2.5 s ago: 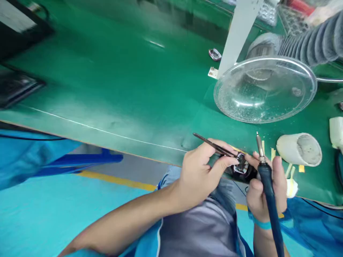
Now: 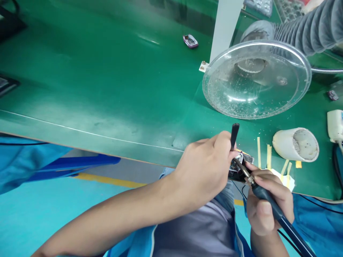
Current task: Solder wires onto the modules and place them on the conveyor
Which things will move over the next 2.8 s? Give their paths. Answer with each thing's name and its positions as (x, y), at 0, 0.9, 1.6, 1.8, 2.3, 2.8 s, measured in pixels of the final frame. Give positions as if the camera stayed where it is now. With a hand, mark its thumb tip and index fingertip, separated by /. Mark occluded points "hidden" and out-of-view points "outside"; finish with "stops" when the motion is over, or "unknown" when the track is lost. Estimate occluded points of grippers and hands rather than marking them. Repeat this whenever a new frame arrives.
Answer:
soldering iron: (267, 200) (269, 198) (243, 187) (256, 183) stops
black tweezers: (234, 139) (240, 135) (192, 140) (201, 143) (204, 143) (205, 143)
small purple electronic module: (237, 161) (237, 161) (230, 162) (234, 163) stops
left hand: (230, 147)/(229, 151) (233, 146)/(231, 150) (216, 145)/(213, 143) (220, 149)/(220, 148) (222, 148)/(223, 149) (222, 147)/(223, 148)
right hand: (261, 200)/(256, 181) (263, 198)/(258, 179) (225, 181)/(247, 165) (236, 181)/(261, 158) (239, 185)/(260, 160) (237, 187)/(262, 161)

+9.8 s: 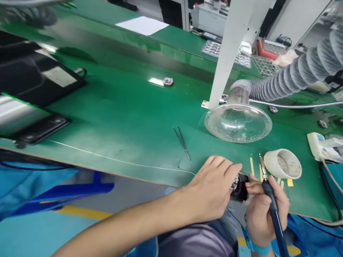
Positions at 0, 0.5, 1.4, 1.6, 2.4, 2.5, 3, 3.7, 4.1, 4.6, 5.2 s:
soldering iron: (271, 200) (295, 214) (264, 201) (263, 202) (264, 211) (263, 211) (265, 210) (265, 210) (264, 210) (274, 200) (261, 198)
black tweezers: (182, 143) (182, 143) (182, 143) (182, 143) (182, 143) (182, 143) (182, 143) (182, 143) (182, 143) (181, 137) (171, 137)
solder wire: (123, 161) (123, 161) (130, 164) (133, 162) (137, 158) (137, 158) (137, 158) (137, 159) (139, 159) (136, 163) (136, 163)
left hand: (230, 186)/(242, 171) (228, 188)/(241, 173) (201, 192)/(209, 198) (206, 186)/(216, 190) (210, 179)/(218, 182) (210, 179)/(219, 182) (212, 177)/(220, 181) (212, 178)/(220, 180) (212, 177)/(220, 180) (190, 161)/(202, 156) (165, 142)/(169, 142)
right hand: (261, 193)/(271, 178) (276, 197)/(302, 190) (245, 189)/(260, 179) (248, 199)/(261, 183) (259, 212)/(254, 196) (258, 211)/(253, 196) (261, 209)/(256, 196) (261, 208)/(257, 195) (259, 209)/(255, 195) (274, 205)/(271, 188) (245, 200)/(262, 178)

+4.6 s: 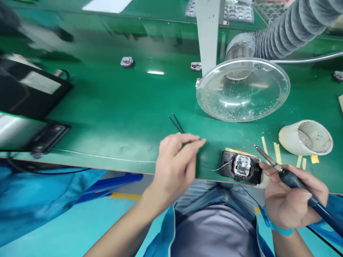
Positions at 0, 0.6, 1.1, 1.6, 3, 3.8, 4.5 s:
soldering iron: (296, 184) (278, 183) (280, 181) (280, 184) (280, 196) (289, 192) (286, 193)
black tweezers: (177, 125) (171, 127) (168, 133) (215, 165) (218, 175) (214, 174) (216, 179)
left hand: (191, 149)/(203, 142) (161, 133)/(167, 133) (196, 145)/(197, 141) (231, 162)/(236, 160) (227, 164)/(237, 165) (230, 164)/(236, 162) (230, 165)/(238, 167)
right hand: (297, 191)/(291, 169) (258, 186)/(279, 160) (260, 183)/(282, 158) (261, 184)/(282, 157) (277, 200)/(265, 179) (295, 199)/(280, 173) (289, 199)/(275, 173)

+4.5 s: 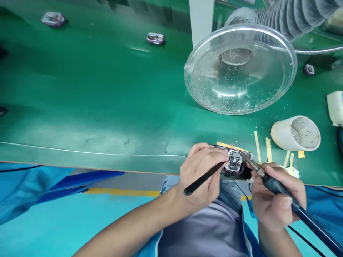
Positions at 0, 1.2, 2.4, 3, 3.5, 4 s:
soldering iron: (279, 190) (280, 190) (274, 189) (269, 194) (278, 192) (292, 185)
black tweezers: (206, 176) (206, 185) (207, 177) (207, 179) (206, 180) (194, 177)
left hand: (222, 160)/(230, 163) (221, 162)/(232, 165) (224, 160)/(232, 163) (223, 160)/(231, 162) (222, 161)/(230, 161) (215, 159)/(224, 156)
right hand: (282, 196)/(268, 169) (284, 195)/(268, 171) (272, 199)/(268, 165) (266, 197)/(254, 175) (283, 200)/(266, 171) (288, 194)/(295, 163)

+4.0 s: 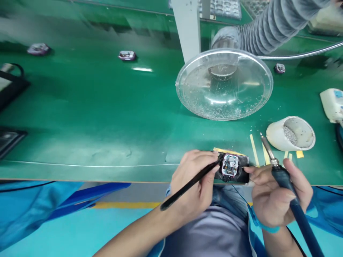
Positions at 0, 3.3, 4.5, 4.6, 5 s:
soldering iron: (286, 186) (278, 177) (313, 190) (304, 186) (270, 182)
black tweezers: (190, 183) hidden (175, 135) stops
solder wire: (102, 165) (102, 165) (102, 165) (132, 167) (109, 168)
small purple electronic module: (127, 56) (180, 131) (230, 165) stops
left hand: (210, 164)/(218, 161) (188, 137)/(180, 118) (214, 169)/(225, 160) (206, 169)/(216, 161) (194, 174)/(204, 179)
right hand: (282, 195)/(287, 163) (261, 168)/(271, 159) (291, 167)/(321, 157) (280, 168)/(303, 157) (246, 175)/(260, 160)

